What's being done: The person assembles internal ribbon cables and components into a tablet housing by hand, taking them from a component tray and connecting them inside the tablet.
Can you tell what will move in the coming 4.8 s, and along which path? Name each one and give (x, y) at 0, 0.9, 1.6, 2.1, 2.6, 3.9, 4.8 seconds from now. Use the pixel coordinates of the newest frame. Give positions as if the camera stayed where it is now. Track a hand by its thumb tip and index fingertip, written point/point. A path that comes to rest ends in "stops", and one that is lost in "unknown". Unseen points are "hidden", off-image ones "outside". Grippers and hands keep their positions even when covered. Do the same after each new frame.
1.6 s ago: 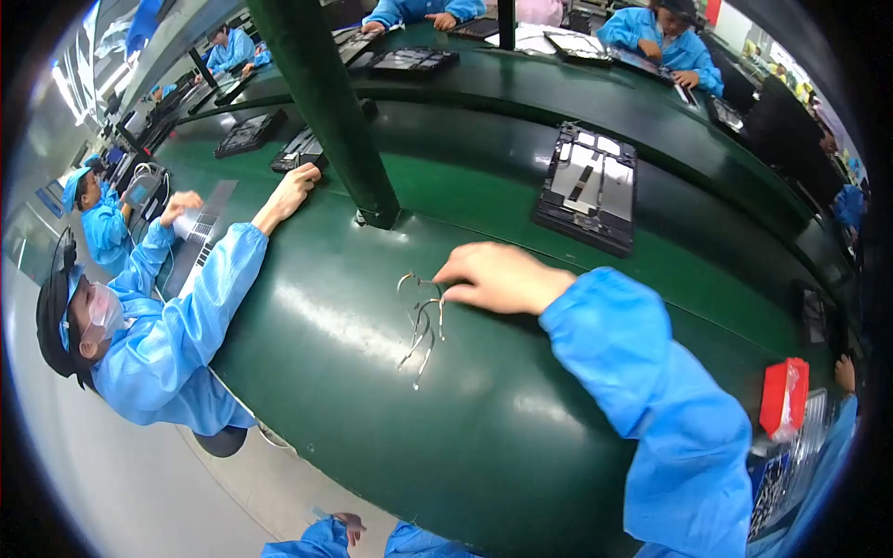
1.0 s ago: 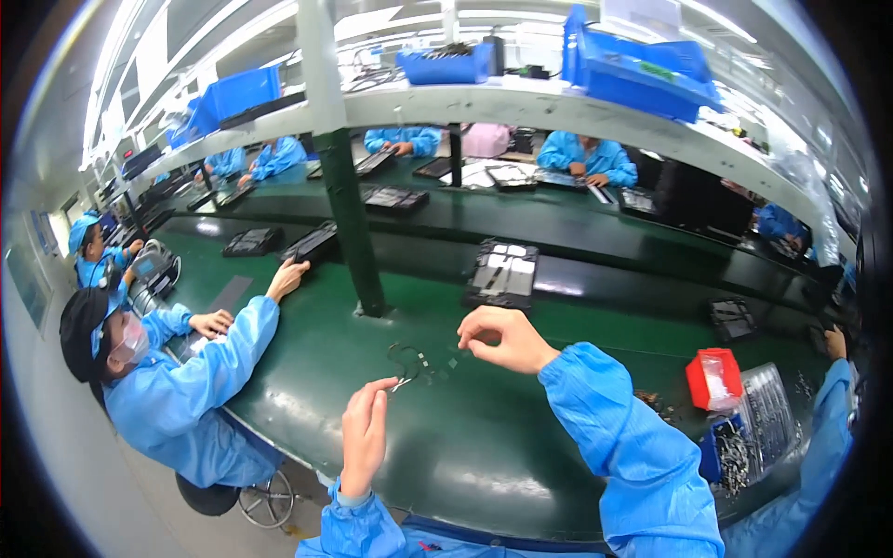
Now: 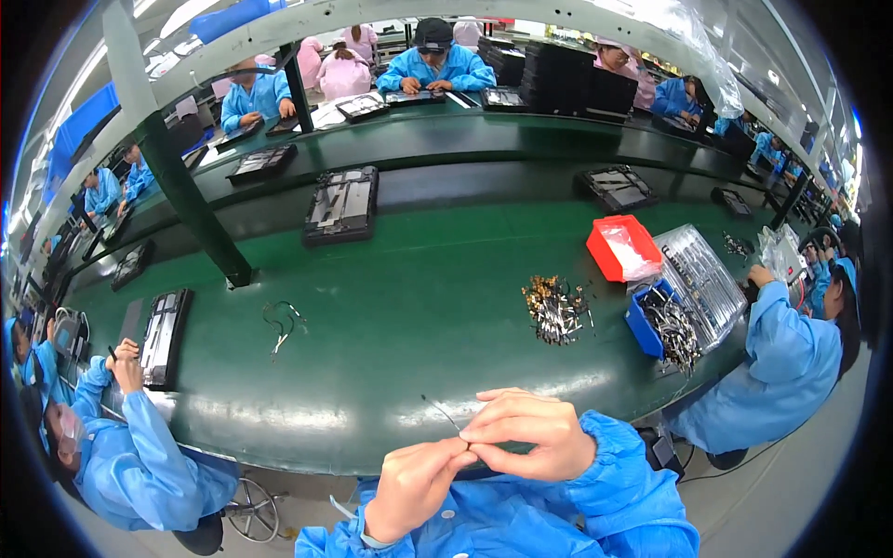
curved black ribbon cable: (449, 418) (476, 424) (437, 284) (443, 324) (457, 323) (452, 386) (446, 374)
open black tablet housing: (617, 187) (617, 187) (617, 187) (593, 199) (584, 204) (474, 359) (474, 359)
left hand: (472, 453)/(466, 442) (482, 467)/(486, 435) (420, 307)/(432, 302) (431, 337)/(442, 340) (438, 341)/(450, 343) (443, 414)/(455, 405) (427, 407)/(430, 385)
right hand: (475, 447)/(466, 435) (499, 454)/(494, 441) (634, 243)/(640, 242) (623, 208)/(631, 192) (599, 205)/(620, 182) (477, 388)/(457, 376) (455, 365)/(448, 358)

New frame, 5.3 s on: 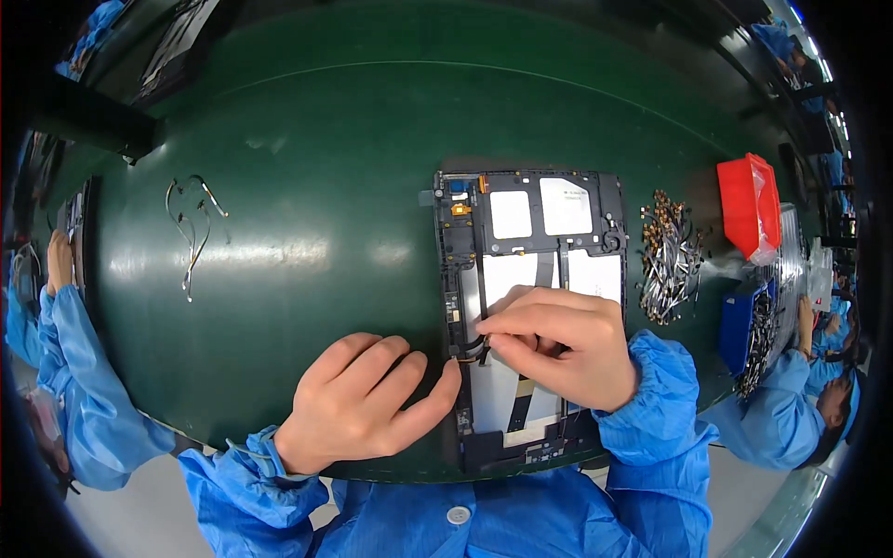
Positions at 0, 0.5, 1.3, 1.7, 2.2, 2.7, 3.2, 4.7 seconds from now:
curved black ribbon cable: (477, 350) (478, 347) (486, 326) (484, 319) (485, 319) (486, 322) (483, 320) (485, 310)
left hand: (430, 386)/(445, 367) (467, 416)/(474, 404) (496, 410)/(475, 375) (498, 414)/(472, 373) (498, 415)/(473, 371) (501, 415)/(475, 374) (496, 414)/(472, 374) (490, 403)/(473, 372)
right hand: (501, 341)/(486, 325) (497, 342)/(489, 325) (499, 324)/(497, 306) (496, 306)/(497, 285) (494, 304)/(495, 287) (499, 306)/(504, 294) (491, 301)/(494, 285) (513, 316)/(502, 287)

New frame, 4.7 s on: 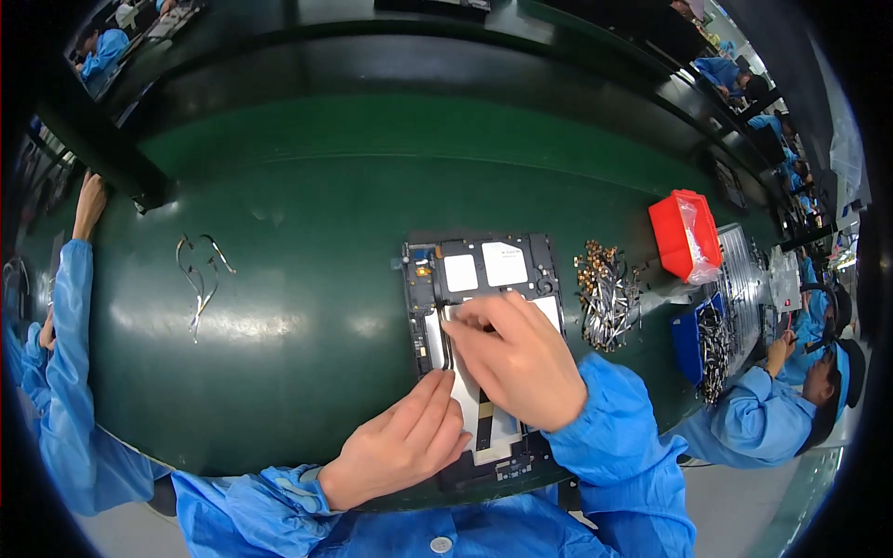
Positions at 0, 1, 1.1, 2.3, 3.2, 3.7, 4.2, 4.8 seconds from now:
open black tablet housing: (483, 356) (395, 61) (392, 64) (441, 62) stops
pile of gold-tipped ribbon cables: (607, 293) hidden hidden (552, 287) (510, 275) (505, 279) (505, 280) (501, 287)
tiny black plastic piece: hidden hidden hidden hidden (664, 272) (637, 275) (616, 288) (616, 288)
left hand: (461, 431)/(444, 405) (406, 374)/(399, 370) (398, 366)/(391, 361) (536, 367)/(570, 326) (531, 362)/(537, 304) (540, 360)/(550, 317) (542, 361)/(544, 329) (541, 362)/(541, 329)
right hand: (473, 355)/(462, 330) (434, 122)/(416, 73) (438, 125)/(416, 77) (684, 405)/(686, 362) (588, 329)/(583, 308) (635, 306)/(637, 282) (632, 295)/(635, 282) (621, 301)/(619, 284)

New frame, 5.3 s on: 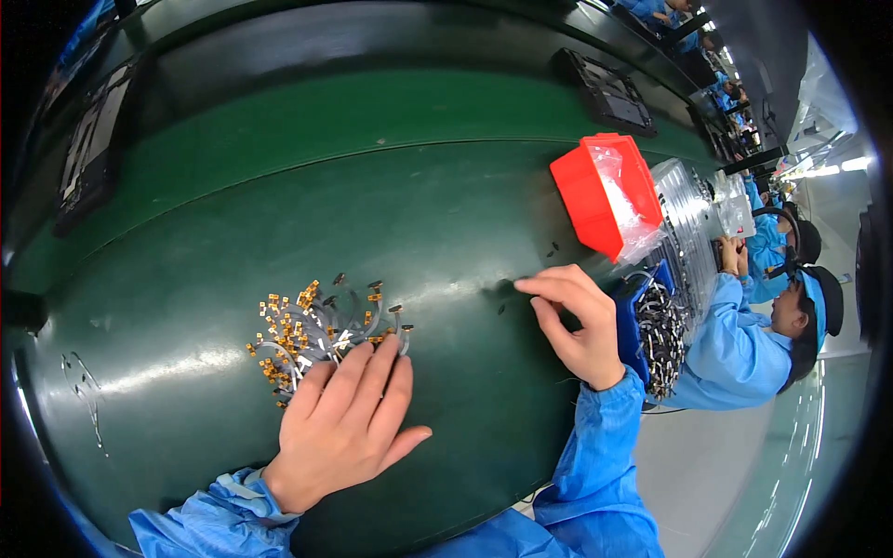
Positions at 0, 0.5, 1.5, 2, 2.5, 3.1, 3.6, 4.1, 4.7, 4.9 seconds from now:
tiny black plastic piece: (501, 308) (499, 313) (396, 336) (392, 336) hidden hidden hidden hidden hidden hidden
tiny black plastic piece: (550, 254) (550, 254) (550, 254) (550, 254) (549, 253) (548, 251) (465, 296) (453, 301) (394, 304) (395, 304)
left hand: (421, 422)/(395, 365) (434, 425)/(399, 363) (448, 439)/(401, 382) (445, 437)/(398, 384) (428, 433)/(394, 384) (417, 425)/(383, 363) (432, 427)/(390, 343) (439, 405)/(393, 332) (449, 411)/(398, 348) (447, 409)/(398, 349)
right hand: (533, 305)/(525, 281) (505, 314)/(508, 304) (414, 344)/(403, 325) (414, 345)/(398, 325) (538, 272)/(520, 250) (553, 259)/(558, 251) (507, 292)/(504, 276) (462, 305)/(464, 292) (412, 310)/(405, 295) (426, 327)/(403, 302)

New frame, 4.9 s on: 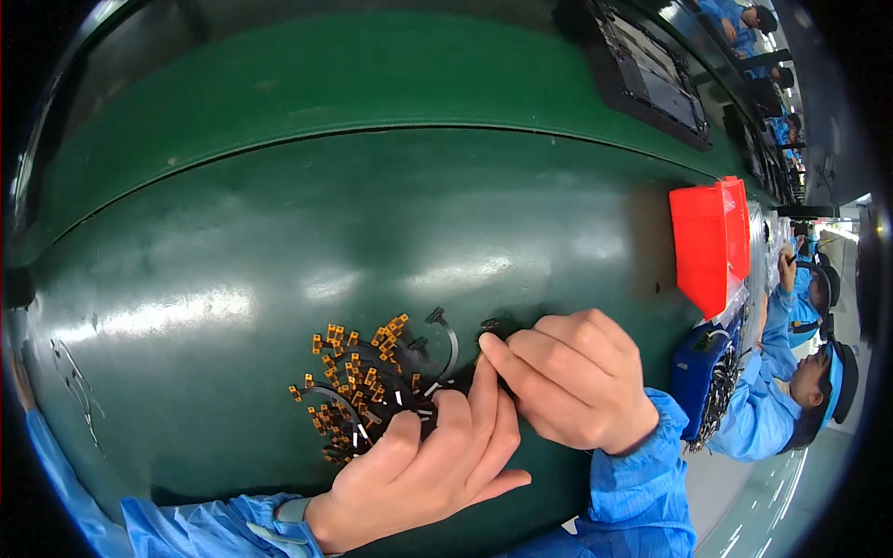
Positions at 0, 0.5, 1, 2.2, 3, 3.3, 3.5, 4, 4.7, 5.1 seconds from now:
tiny black plastic piece: (657, 287) (654, 307) (624, 299) (623, 321) (617, 323) (474, 333) (494, 327) (464, 341) (475, 340) (465, 335)
left hand: (517, 461)/(478, 394) (501, 479)/(462, 397) (503, 510)/(508, 467) (507, 478)/(483, 415) (512, 477)/(482, 392) (503, 459)/(470, 382) (518, 471)/(474, 382) (516, 477)/(480, 393) (517, 473)/(480, 396) (512, 480)/(467, 413)
right hand: (517, 373)/(500, 344) (661, 318)/(678, 284) (630, 311)/(647, 280) (631, 331)/(633, 319) (622, 328)/(628, 321) (527, 375)/(517, 364) (526, 363)/(516, 354) (496, 348)/(480, 332) (524, 358)/(491, 338) (519, 366)/(488, 343)

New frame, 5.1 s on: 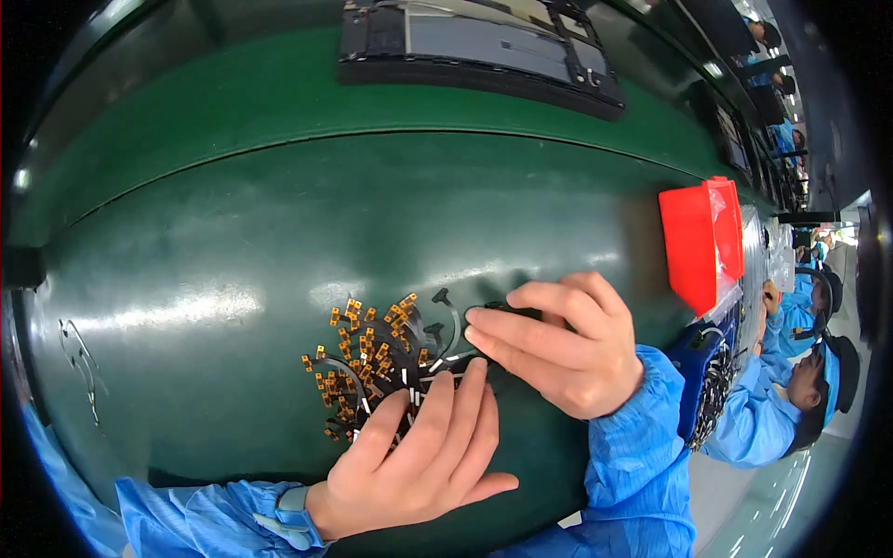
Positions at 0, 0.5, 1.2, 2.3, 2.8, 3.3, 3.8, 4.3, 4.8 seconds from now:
open black tablet housing: (480, 45) (480, 45) (432, 29) (292, 336) stops
curved black ribbon cable: hidden hidden (98, 338) (98, 320) (107, 462) (270, 555) (338, 504) (398, 525) (301, 518)
pile of gold-tipped ribbon cables: (386, 368) (402, 370) (528, 366) stops
left hand: (510, 469)/(467, 401) (421, 425)/(390, 324) (323, 47)/(282, 45) (85, 315)/(81, 308) (83, 410)/(70, 410) outside/(246, 534) outside/(357, 542) outside/(390, 547) (323, 535)/(353, 522)
right hand: (518, 356)/(488, 331) (503, 472)/(493, 450) (542, 69)/(562, 57) (438, 494)/(332, 497) (187, 513)/(125, 455) outside/(259, 553) outside outside (581, 490)/(588, 485)

